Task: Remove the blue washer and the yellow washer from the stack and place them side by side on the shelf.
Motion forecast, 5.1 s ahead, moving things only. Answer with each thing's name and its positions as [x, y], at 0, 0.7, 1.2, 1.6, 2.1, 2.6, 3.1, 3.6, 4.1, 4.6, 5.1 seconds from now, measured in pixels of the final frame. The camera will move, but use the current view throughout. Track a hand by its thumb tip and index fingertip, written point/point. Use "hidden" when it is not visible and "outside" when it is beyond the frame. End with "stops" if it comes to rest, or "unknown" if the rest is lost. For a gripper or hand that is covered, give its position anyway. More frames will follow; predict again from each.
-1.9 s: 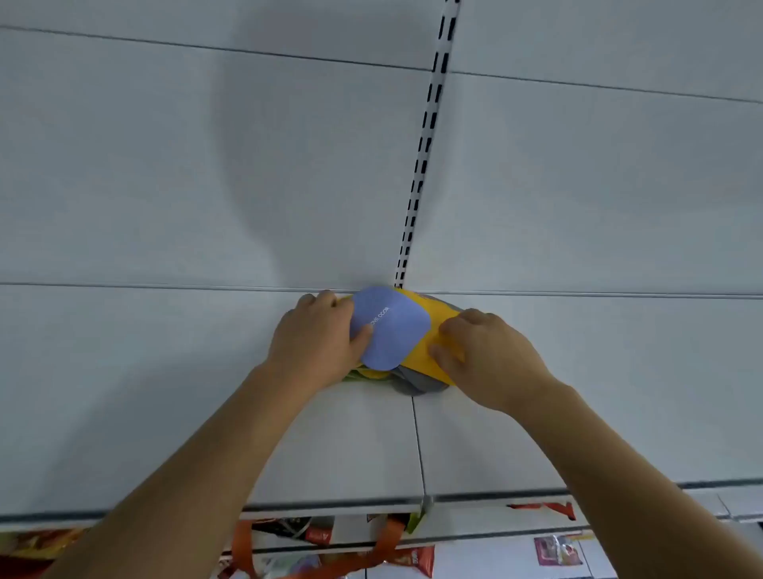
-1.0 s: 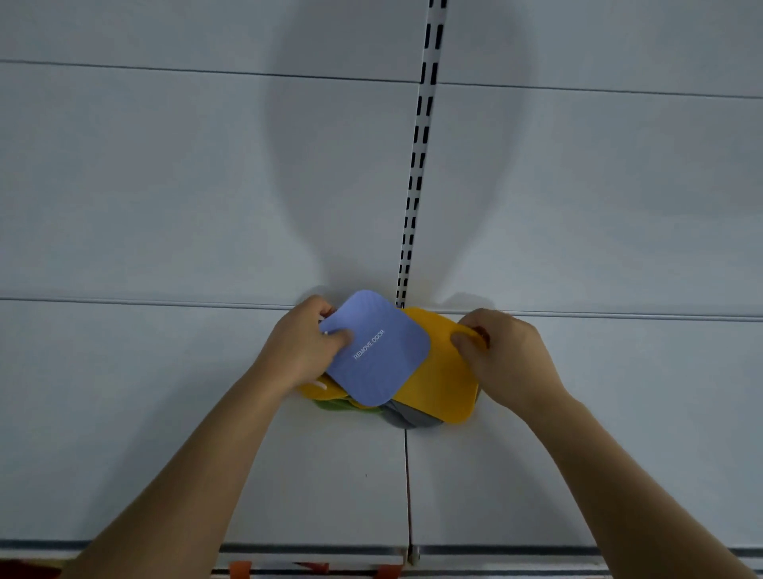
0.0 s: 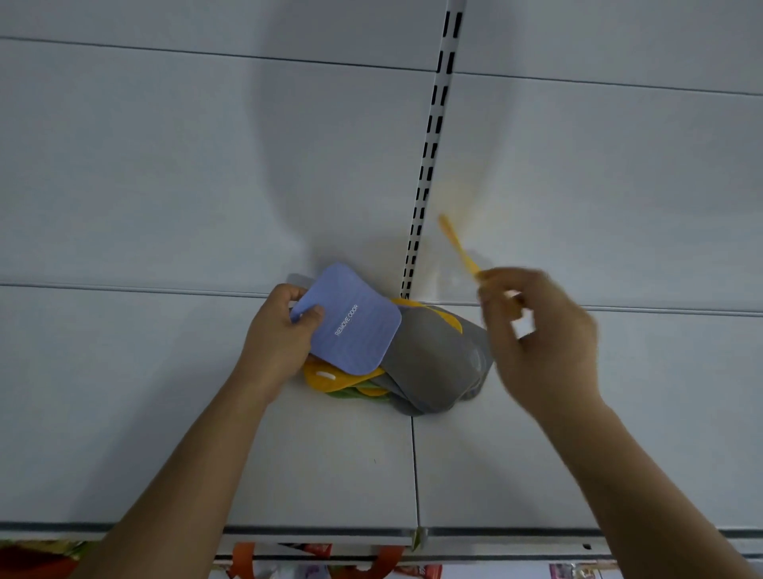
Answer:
blue square silicone washer: [348, 319] [344, 318] [344, 319] [355, 311] [679, 390] outside outside outside outside outside outside
yellow square silicone washer: [467, 260] [410, 351] [413, 343] [443, 324] outside outside outside outside outside outside outside
left hand: [318, 309]/[312, 307] [322, 318]/[317, 300] [324, 317]/[321, 298] [328, 303]/[338, 299] [613, 359]/[637, 349] outside outside outside outside outside outside
right hand: [495, 296]/[490, 291] [427, 368]/[451, 336] [425, 367]/[461, 342] [479, 339]/[481, 352] outside outside outside outside outside outside outside

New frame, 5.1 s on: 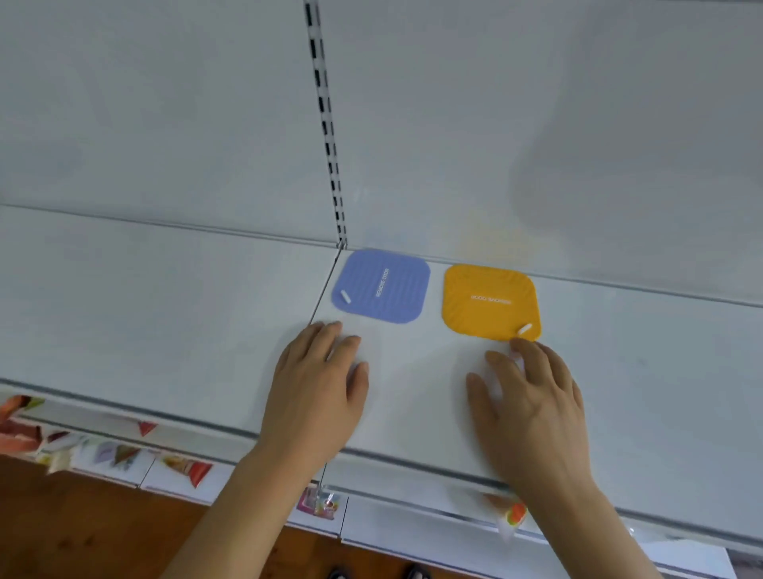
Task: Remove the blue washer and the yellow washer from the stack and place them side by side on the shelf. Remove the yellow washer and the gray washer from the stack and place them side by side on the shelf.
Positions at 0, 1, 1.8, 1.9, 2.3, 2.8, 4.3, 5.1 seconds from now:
left hand: [355, 366]/[347, 350] outside outside outside outside outside outside outside
right hand: [482, 384]/[497, 369] outside outside outside outside outside outside outside

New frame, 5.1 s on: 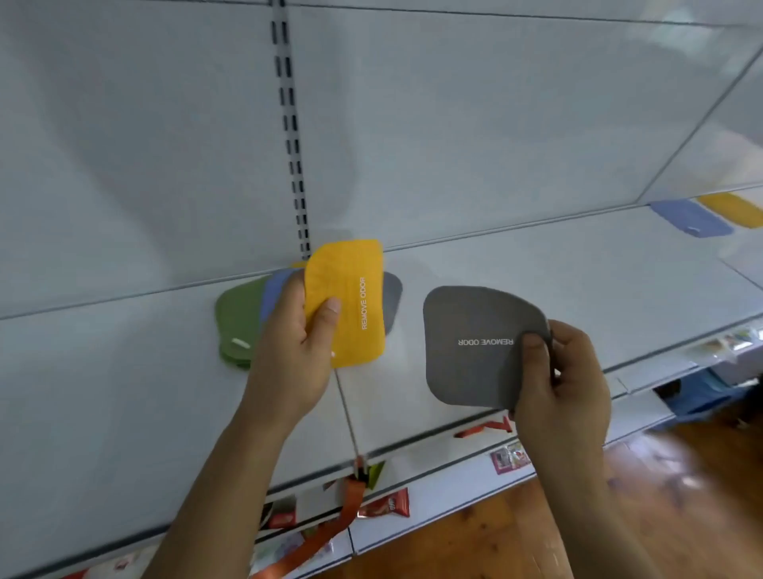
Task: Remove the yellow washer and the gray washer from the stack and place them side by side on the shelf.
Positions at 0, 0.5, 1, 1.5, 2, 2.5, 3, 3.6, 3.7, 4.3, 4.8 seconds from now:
yellow square silicone washer: [346, 302] [686, 387] outside outside outside [720, 201] [711, 210] [735, 203] stops
gray square silicone washer: [486, 345] outside outside outside outside outside outside [762, 200] stops
left hand: [334, 296]/[333, 279] [669, 369]/[673, 336] outside outside outside/[756, 204] [716, 196]/[700, 183] [711, 215]/[698, 196] [759, 219]/[723, 223] [762, 223]/[734, 226] outside outside
right hand: [539, 342]/[531, 334] outside outside outside outside outside outside outside outside outside outside

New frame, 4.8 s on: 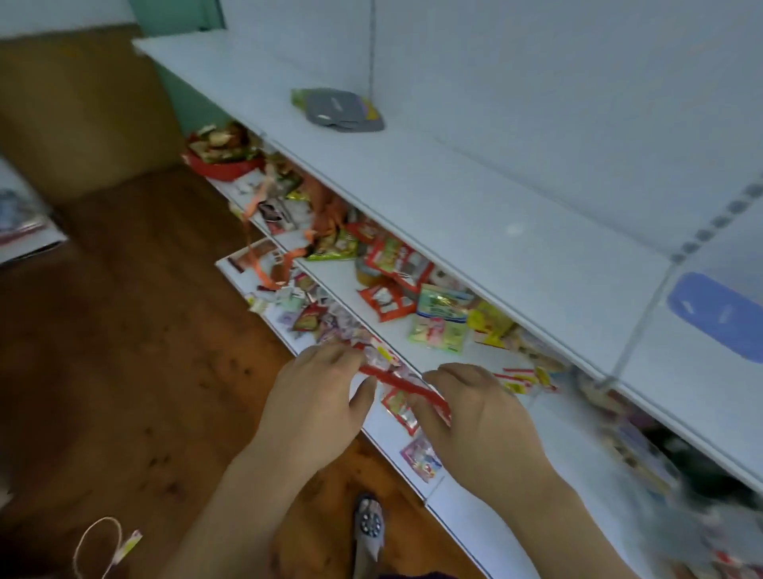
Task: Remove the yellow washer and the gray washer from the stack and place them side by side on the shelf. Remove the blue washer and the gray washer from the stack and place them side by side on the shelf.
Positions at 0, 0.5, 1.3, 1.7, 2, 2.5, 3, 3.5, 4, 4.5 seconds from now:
blue square silicone washer: hidden hidden [343, 102] [343, 102] [348, 101] [348, 116] [345, 89] [344, 81] [397, 170] [555, 335]
gray square silicone washer: [335, 107] [335, 107] [335, 107] [335, 107] [341, 105] [337, 110] [330, 98] [336, 103] [359, 204] [519, 414]
left hand: [372, 382]/[364, 362] [255, 225]/[252, 219] [273, 104]/[280, 104] [316, 98]/[323, 99] [337, 100]/[334, 106] [347, 110]/[338, 110] [338, 88]/[341, 82] [341, 75]/[352, 71] [396, 152]/[409, 145] [549, 311]/[566, 303]
right hand: [417, 395]/[425, 391] [297, 232]/[306, 236] [300, 127]/[319, 133] [337, 118]/[367, 128] [338, 123]/[372, 120] [350, 122]/[390, 121] [342, 129]/[352, 107] [350, 144]/[354, 116] [372, 260]/[382, 237] [524, 489]/[547, 478]

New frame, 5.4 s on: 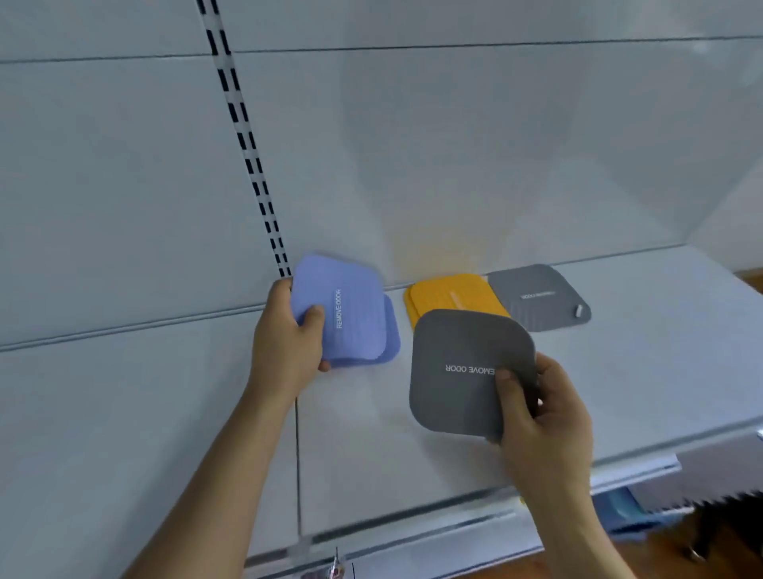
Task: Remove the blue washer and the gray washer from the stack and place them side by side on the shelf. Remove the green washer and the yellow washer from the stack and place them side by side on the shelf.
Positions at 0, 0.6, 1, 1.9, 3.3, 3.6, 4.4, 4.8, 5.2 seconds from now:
blue square silicone washer: [339, 308] [352, 325] stops
gray square silicone washer: [472, 372] [500, 362] [596, 355] [553, 296] hidden hidden hidden hidden hidden
left hand: [313, 310]/[308, 287] [348, 340]/[314, 298] [517, 404]/[505, 379] [523, 405]/[504, 388] outside outside outside outside outside
right hand: [505, 378]/[504, 370] [525, 364]/[524, 356] [628, 358]/[627, 349] [559, 328]/[555, 303] outside outside outside outside outside

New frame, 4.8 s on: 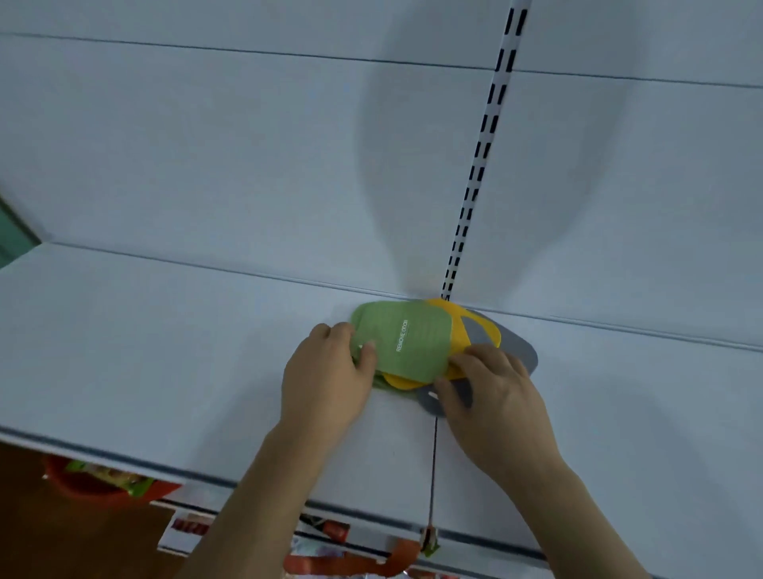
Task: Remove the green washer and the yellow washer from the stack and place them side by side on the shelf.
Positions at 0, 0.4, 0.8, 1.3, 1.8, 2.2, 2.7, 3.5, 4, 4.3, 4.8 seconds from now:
green square silicone washer: [402, 338] [406, 339] [405, 331] [358, 335] [360, 336] [358, 337] [357, 315] [611, 462] outside outside outside
yellow square silicone washer: [451, 340] [451, 340] [451, 340] [432, 342] [427, 342] [444, 331] [482, 343] outside hidden hidden outside
left hand: [366, 345]/[352, 336] [372, 358]/[373, 323] [366, 340]/[378, 303] [319, 344]/[322, 327] [328, 351]/[334, 332] [333, 342]/[327, 327] [331, 318]/[332, 304] [572, 464]/[581, 439] outside outside outside
right hand: [444, 385]/[458, 382] [445, 387]/[457, 374] [443, 387]/[458, 372] [449, 385]/[466, 352] [439, 374]/[437, 352] [464, 336]/[472, 362] [522, 345]/[525, 336] outside unknown

